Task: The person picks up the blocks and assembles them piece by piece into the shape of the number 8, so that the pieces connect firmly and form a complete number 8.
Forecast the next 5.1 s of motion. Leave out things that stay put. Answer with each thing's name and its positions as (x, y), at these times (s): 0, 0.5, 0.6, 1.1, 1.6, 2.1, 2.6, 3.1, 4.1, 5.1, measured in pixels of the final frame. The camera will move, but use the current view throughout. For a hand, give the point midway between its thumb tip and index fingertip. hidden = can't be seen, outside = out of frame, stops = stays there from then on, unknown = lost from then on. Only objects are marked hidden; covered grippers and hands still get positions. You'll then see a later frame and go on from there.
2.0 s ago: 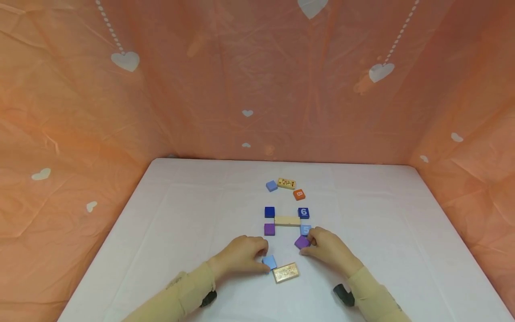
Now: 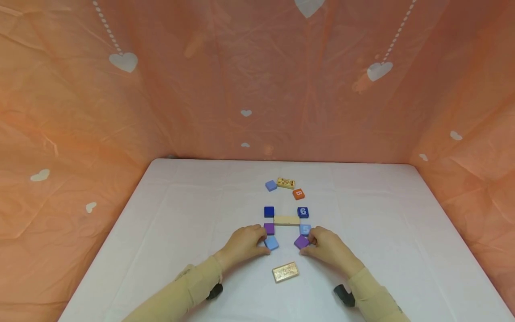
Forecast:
right hand: (302, 250) (302, 250) (302, 250) (302, 249) (302, 249) (302, 249) (301, 249) (302, 248) (294, 255) (289, 270)

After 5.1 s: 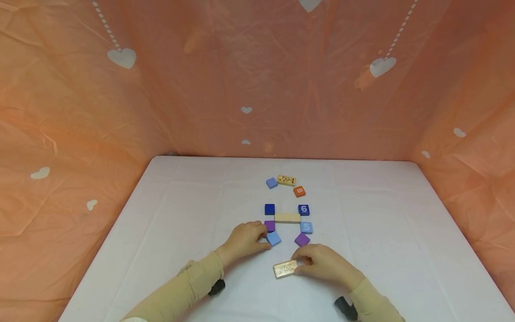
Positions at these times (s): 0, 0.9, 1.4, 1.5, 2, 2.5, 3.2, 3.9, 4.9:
wooden domino with reddish picture: (286, 268) (287, 255) (287, 252) stops
right hand: (290, 267) (292, 257) (290, 254) (289, 254) (289, 253) (289, 252) (290, 250) (301, 221) (300, 189)

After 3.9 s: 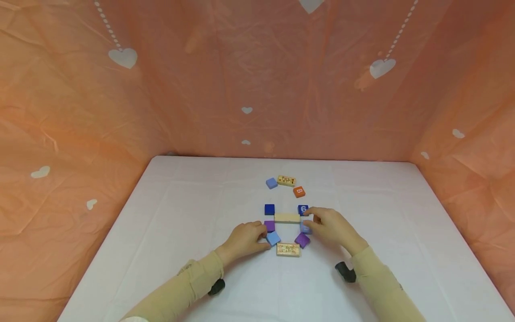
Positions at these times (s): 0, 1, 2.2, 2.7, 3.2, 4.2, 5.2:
left hand: (264, 244) (264, 243) (263, 244) (263, 243) (259, 243) (266, 201) (266, 185)
right hand: (300, 221) (300, 190) (297, 194) stops

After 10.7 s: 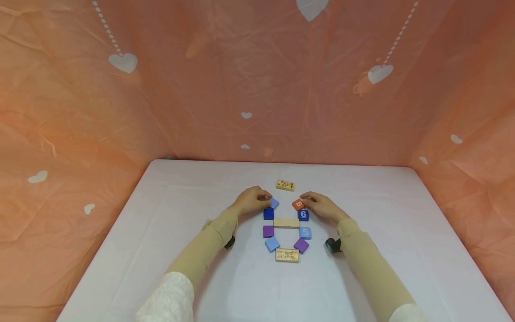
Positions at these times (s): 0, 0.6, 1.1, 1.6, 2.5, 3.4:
wooden domino with dark picture: (286, 185) (286, 185) (285, 185) (285, 188) (286, 197) (285, 197)
right hand: (298, 199) (293, 184) (289, 183) (288, 187) (288, 196) (290, 191)

